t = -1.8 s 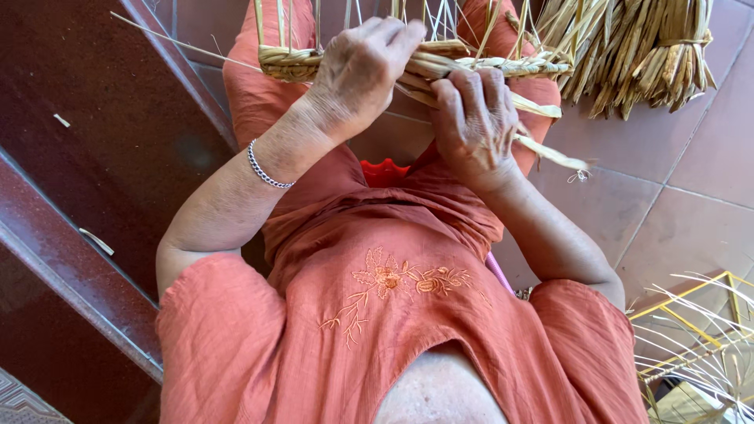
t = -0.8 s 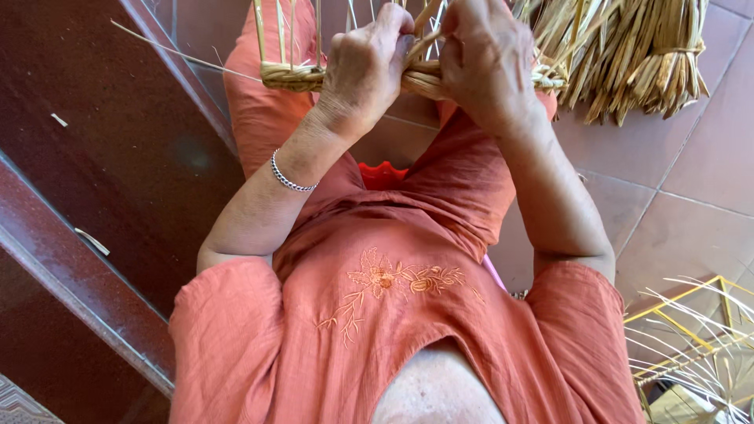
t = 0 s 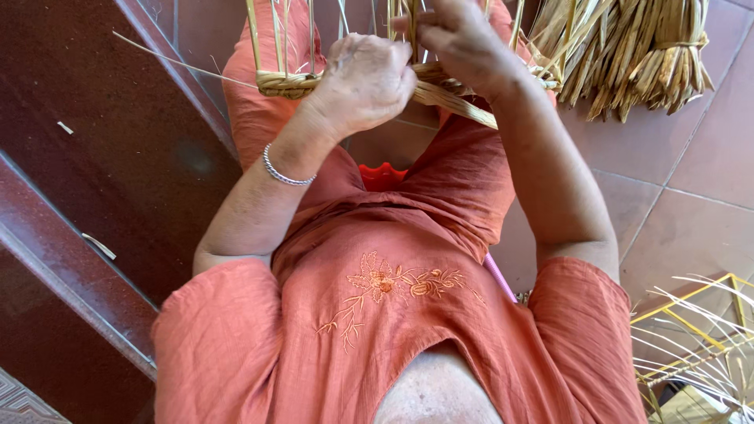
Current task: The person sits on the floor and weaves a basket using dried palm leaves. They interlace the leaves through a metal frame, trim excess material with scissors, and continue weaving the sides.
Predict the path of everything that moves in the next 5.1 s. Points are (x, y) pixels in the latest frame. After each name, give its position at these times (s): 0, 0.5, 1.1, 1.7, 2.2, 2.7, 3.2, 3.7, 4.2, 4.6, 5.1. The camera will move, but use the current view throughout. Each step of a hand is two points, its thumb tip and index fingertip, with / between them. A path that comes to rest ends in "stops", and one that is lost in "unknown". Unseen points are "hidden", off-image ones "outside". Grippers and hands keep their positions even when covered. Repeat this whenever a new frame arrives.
woven basket on metal frame: (412, 65) (408, 63) (409, 66) (364, 83) (363, 80) (381, 59) (384, 52) (392, 47) (372, 50) (364, 51) (363, 50)
black scissors: hidden hidden hidden (550, 209) (497, 184) (515, 182) (686, 225) (522, 142) (433, 80) (422, 82) (409, 80)
dried palm leaf strands: (454, 100) (443, 86) (437, 98) (439, 148) (422, 156) (461, 137) (449, 138) (432, 117) (409, 101) (418, 114) (406, 98)
left hand: (401, 68)/(394, 72) (393, 88)/(396, 33) (381, 69)/(398, 69) (350, 82)/(363, 77) (315, 104)/(329, 74) (366, 88)/(365, 65) (374, 26)/(374, 32) (403, 27)/(409, 17) (414, 24)/(411, 19) (420, 27)/(418, 23) (425, 25)/(424, 21)
right hand: (418, 27)/(405, 21) (442, 16)/(451, 17) (478, 93)/(463, 95) (517, 165)/(498, 163) (493, 170)/(513, 164) (497, 167)/(512, 160) (662, 220)/(700, 193) (504, 170)/(544, 102) (415, 115)/(436, 40) (419, 111)/(435, 39) (399, 109)/(428, 33)

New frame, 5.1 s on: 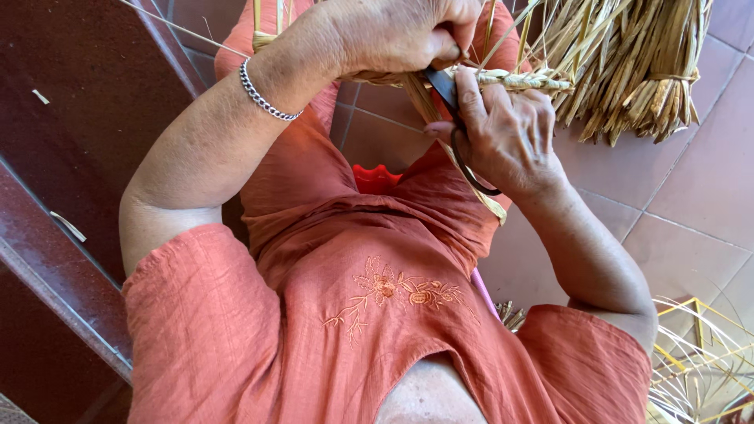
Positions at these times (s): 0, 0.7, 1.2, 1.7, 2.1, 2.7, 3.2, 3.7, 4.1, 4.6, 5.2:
woven basket on metal frame: (401, 71) (400, 64) (413, 64) (417, 67) (417, 68) (414, 63) (422, 64) (409, 67) (411, 69) (410, 66) (404, 62)
black scissors: (459, 115) (469, 107) (490, 192) (498, 228) (517, 241) stops
dried palm leaf strands: (434, 118) (437, 126) (469, 135) (501, 133) (478, 120) (480, 45) (515, 51) (510, 140) (493, 110) (464, 120) (483, 116)
left hand: (460, 57)/(459, 53) (453, 44)/(461, 39) (401, 98)/(430, 67) (412, 70)/(433, 44) (427, 40)/(435, 21) (449, 44)/(460, 23) (457, 65)/(457, 52) (454, 50)/(448, 45) (449, 54)/(444, 51) (454, 47)/(439, 48) (476, 49)/(467, 46)
right hand: (426, 127)/(463, 65) (442, 144)/(472, 74) (539, 182)/(551, 183) (503, 208)/(510, 214) (592, 164)/(595, 150) (459, 86)/(453, 74) (488, 49)/(498, 51) (484, 135)/(486, 136) (546, 131)/(577, 108) (471, 112)/(490, 124) (467, 134)/(476, 117)

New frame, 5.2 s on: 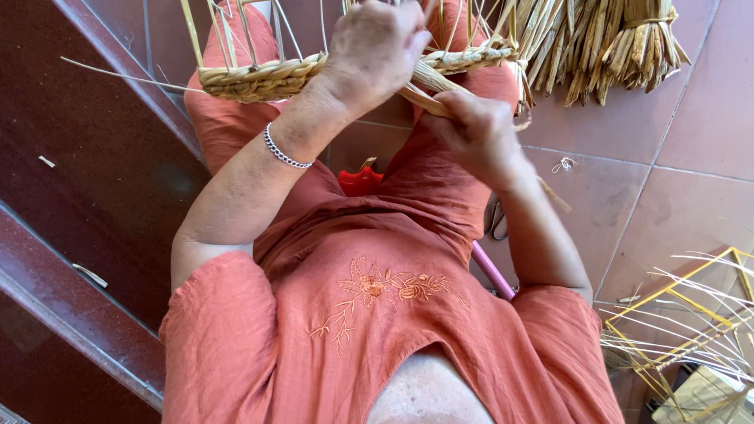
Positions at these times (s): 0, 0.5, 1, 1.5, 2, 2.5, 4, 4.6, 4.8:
dried palm leaf strands: (442, 94) (498, 76) (476, 63) (466, 76) (476, 79) (502, 79) (486, 58) (478, 74) (491, 78)
left hand: (421, 30)/(412, 29) (406, 104)/(423, 68) (411, 81)/(414, 61) (419, 24)/(410, 18) (422, 28)/(412, 4) (424, 66)/(447, 39) (451, 65)/(445, 46) (447, 31)/(442, 5) (444, 36)/(447, 19)
right hand: (427, 116)/(433, 97) (455, 74)/(449, 63) (436, 70)/(466, 56) (443, 58)/(469, 68) (489, 62)/(530, 66) (492, 88)/(515, 81) (482, 56)/(518, 41) (478, 67)/(510, 72) (473, 93)/(504, 73)

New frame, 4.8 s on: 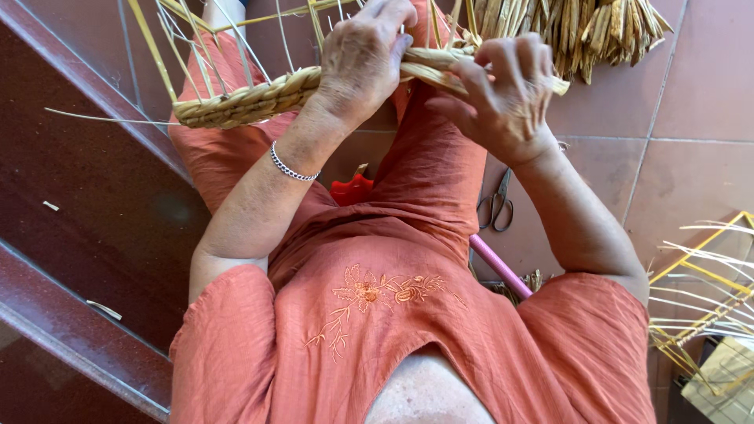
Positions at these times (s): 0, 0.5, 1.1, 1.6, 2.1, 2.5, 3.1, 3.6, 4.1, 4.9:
dried palm leaf strands: (454, 71) (458, 54) (466, 54) (455, 57) (469, 64) (503, 45) (489, 47) (464, 54) (475, 57) (474, 39)
left hand: (406, 37)/(404, 20) (408, 55)/(424, 33) (422, 32)/(423, 31) (424, 28)/(413, 23) (429, 26)/(428, 10) (425, 68)/(451, 35) (427, 41)/(446, 14) (442, 39)/(434, 27) (437, 26)/outside (449, 26)/(440, 3)
right hand: (438, 87)/(463, 64) (486, 55)/(486, 36) (476, 38)/(484, 29) (453, 51)/(493, 53) (468, 91)/(498, 72) (538, 51)/(546, 47) (515, 4)/(529, 5) (459, 34)/(479, 31) (470, 78)/(491, 42) unknown

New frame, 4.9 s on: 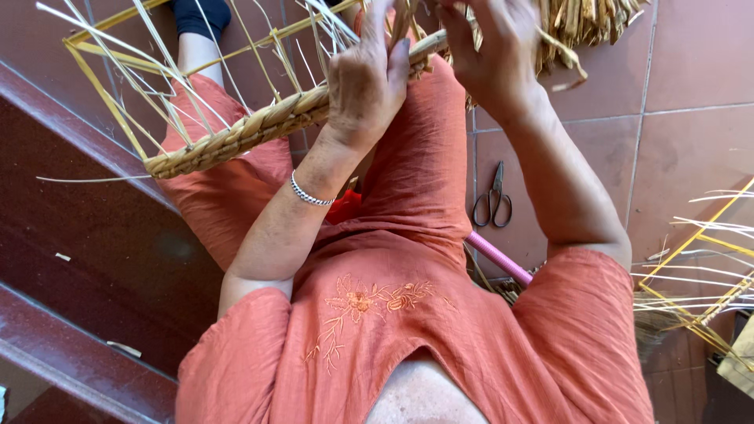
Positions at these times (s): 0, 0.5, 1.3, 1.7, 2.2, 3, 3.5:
woven basket on metal frame: (277, 88) (276, 91) (273, 94) (283, 86) (290, 85) (288, 81) (293, 80)
dried palm leaf strands: (430, 41) (416, 31) (438, 55) (435, 62) (454, 40) (444, 44) (453, 26)
left hand: (403, 33)/(391, 12) (432, 66)/(411, 49) (330, 116)/(326, 100) (306, 99)/(293, 74) (258, 114)/(233, 91) (265, 111)/(256, 83) (283, 118)/(272, 90)

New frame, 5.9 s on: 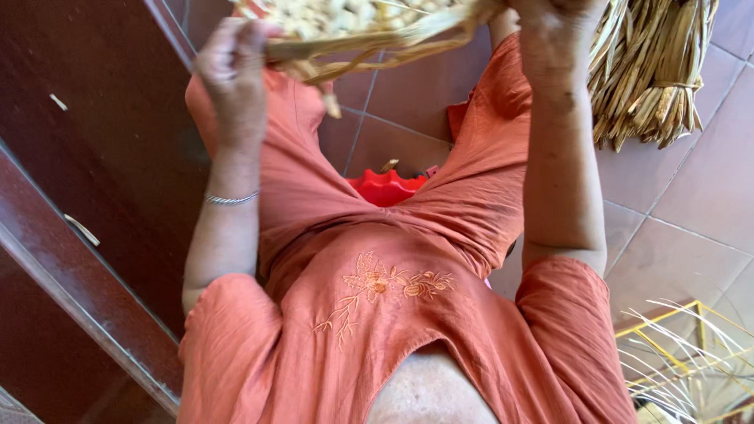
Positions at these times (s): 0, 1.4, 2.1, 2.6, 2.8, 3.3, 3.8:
woven basket on metal frame: (365, 18) (472, 92) (478, 88) (477, 90) (480, 91) (472, 97) (473, 98)
dried palm leaf strands: (365, 49) (417, 92) (417, 105) (438, 116) (435, 121) (423, 142) (422, 155)
left hand: (256, 23)/(275, 32) (414, 91)/(410, 74) (390, 77)/(387, 61) (424, 106)/(425, 91) (428, 94)/(425, 87) (425, 80)/(418, 80) (440, 97)/(440, 90)
right hand: outside (420, 156)/(422, 130) (428, 83)/(421, 71) (447, 83)/(450, 71) (445, 99)/(452, 95) (432, 136)/(430, 130) (427, 152)/(413, 151)

